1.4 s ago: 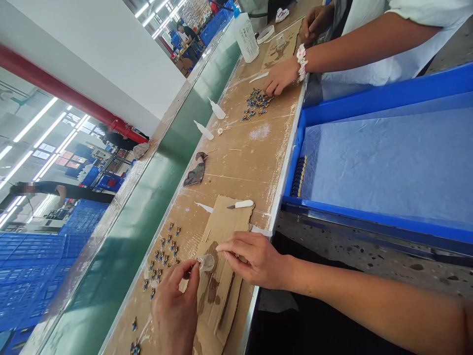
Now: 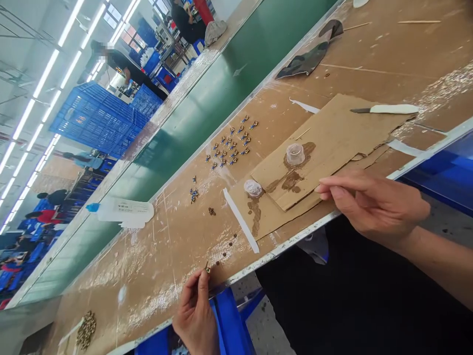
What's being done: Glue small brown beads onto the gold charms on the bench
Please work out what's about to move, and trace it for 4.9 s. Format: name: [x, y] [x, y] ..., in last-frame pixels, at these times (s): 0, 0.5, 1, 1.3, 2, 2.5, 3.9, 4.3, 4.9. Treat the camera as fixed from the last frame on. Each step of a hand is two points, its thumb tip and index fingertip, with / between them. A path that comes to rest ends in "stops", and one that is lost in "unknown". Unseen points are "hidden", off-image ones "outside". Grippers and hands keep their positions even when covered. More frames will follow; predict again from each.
small gold and blue charm: [207, 269] [214, 267] [216, 264] [216, 263] [217, 261] [215, 263] [271, 283] [228, 208] [204, 167]
left hand: [205, 274]/[199, 272] [212, 271]/[207, 269] [213, 269]/[209, 267] stops
right hand: [333, 193]/[321, 183] [329, 192]/[312, 182] [327, 192]/[312, 186] [328, 193]/[314, 186] [327, 191]/[312, 184] [329, 191]/[316, 184] [283, 282]/[277, 276] [316, 215]/[304, 210] [329, 169]/[320, 162]

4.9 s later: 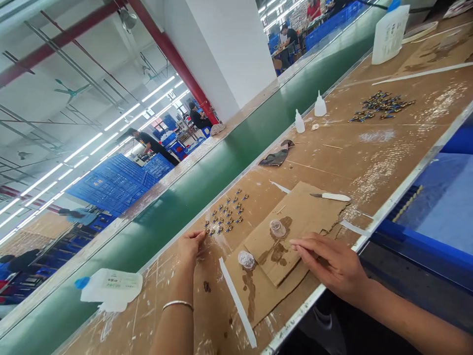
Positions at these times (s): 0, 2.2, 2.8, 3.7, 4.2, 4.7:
small gold and blue charm: hidden hidden hidden [252, 245] [280, 218] [283, 218]
right hand: [303, 248]/[292, 244] [295, 244]/[287, 239] [306, 248]/[300, 243] [307, 247]/[302, 242] [309, 244]/[302, 241] [311, 243]/[302, 242]

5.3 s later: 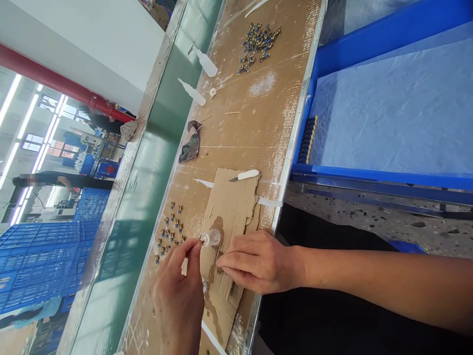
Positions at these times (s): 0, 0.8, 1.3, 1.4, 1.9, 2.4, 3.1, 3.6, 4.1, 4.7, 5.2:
small gold and blue charm: [202, 242] outside outside outside outside outside outside outside outside outside outside
left hand: [198, 247]/[199, 246] outside outside outside outside outside outside outside outside unknown
right hand: [226, 272]/[222, 266] [231, 276]/[219, 282] [230, 291]/[219, 298] [232, 303]/[221, 310] [236, 309]/[226, 315] [235, 310]/[226, 318] [234, 310]/[226, 318] [235, 309]/[227, 318] [235, 309]/[227, 315] outside outside

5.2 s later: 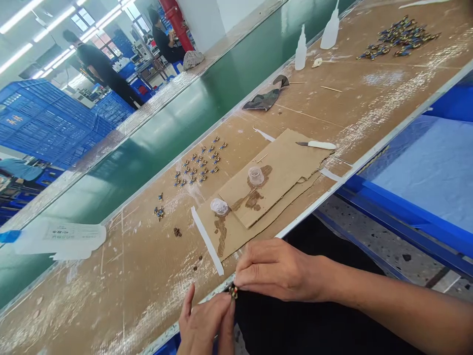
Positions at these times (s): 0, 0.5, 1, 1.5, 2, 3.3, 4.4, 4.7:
small gold and blue charm: [233, 291] [187, 263] [169, 172] hidden hidden hidden hidden hidden
small gold and blue charm: hidden hidden hidden hidden hidden [136, 258] [266, 224] [252, 225]
left hand: [217, 302]/[227, 301] [178, 254]/[172, 249] [161, 168]/[161, 171] [148, 179]/[147, 184] [159, 217]/[156, 220] [128, 251]/[123, 249] unknown
right hand: [243, 291]/[238, 285] [259, 251]/[247, 244] [268, 209]/[256, 203] [268, 209]/[257, 204] [267, 211]/[257, 205] [267, 208]/[259, 202] [277, 222]/[262, 232] [275, 218]/[263, 228]

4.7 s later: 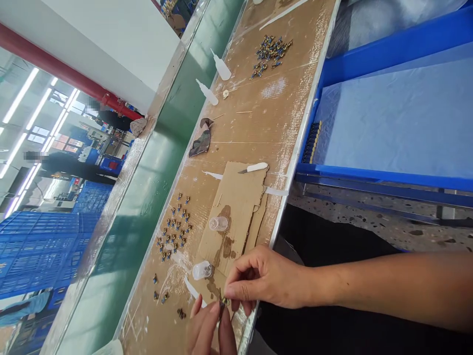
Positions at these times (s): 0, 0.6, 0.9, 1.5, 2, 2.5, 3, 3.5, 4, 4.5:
small gold and blue charm: [223, 302] [204, 240] [211, 223] [216, 220] [198, 254] outside outside [211, 354] stops
left hand: [221, 307]/[219, 309] [197, 246]/[198, 242] [207, 224]/[207, 224] [212, 220]/[212, 221] [191, 256]/[185, 259] outside outside outside outside outside
right hand: [223, 307]/[231, 304] [238, 231]/[234, 233] [238, 235]/[236, 234] [240, 233]/[239, 235] [241, 233]/[239, 234] [242, 247]/[239, 249] [243, 248]/[240, 249] [243, 248]/[241, 251] [244, 244]/[241, 249] [245, 243]/[243, 249]

